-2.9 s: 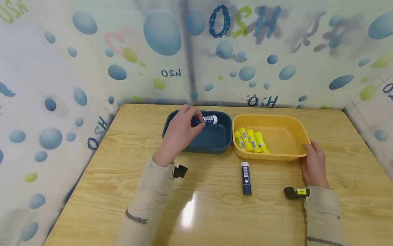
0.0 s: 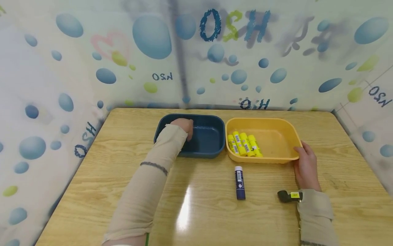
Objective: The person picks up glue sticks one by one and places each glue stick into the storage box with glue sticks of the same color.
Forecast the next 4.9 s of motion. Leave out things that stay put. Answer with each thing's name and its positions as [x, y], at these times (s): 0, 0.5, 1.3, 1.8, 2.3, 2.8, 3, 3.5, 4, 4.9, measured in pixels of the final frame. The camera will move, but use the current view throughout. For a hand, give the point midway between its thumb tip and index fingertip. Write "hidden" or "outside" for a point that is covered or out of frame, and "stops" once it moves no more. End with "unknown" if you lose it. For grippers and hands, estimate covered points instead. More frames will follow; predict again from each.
dark blue glue stick with white end: [239, 183] [239, 183] [239, 183] [239, 183] [239, 183] [239, 183] [240, 184] [238, 178] [236, 176] [238, 179]
left hand: [187, 129] [186, 135] [204, 141] [220, 156] [230, 167] [240, 180] [242, 182] [238, 189] [235, 186] [234, 182]

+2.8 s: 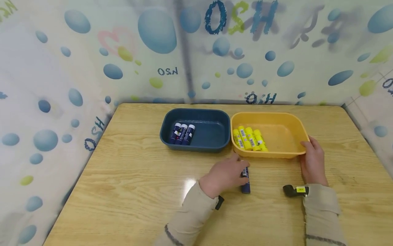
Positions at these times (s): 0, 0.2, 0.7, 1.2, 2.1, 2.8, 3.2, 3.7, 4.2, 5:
dark blue glue stick with white end: [245, 178] [245, 177] [243, 172] [241, 169] [243, 173] [233, 180] [226, 171] [221, 163] [217, 161] [199, 139]
left hand: [245, 174] [247, 176] [243, 182] [240, 180] [239, 176] [237, 172] [230, 162] [224, 152] [220, 150] [201, 129]

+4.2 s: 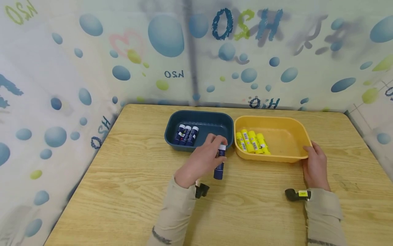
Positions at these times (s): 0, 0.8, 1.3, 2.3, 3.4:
dark blue glue stick with white end: [220, 162] [203, 140] [200, 120] [201, 132] [199, 134]
left hand: [223, 152] [206, 131] [202, 116] [202, 126] [199, 129]

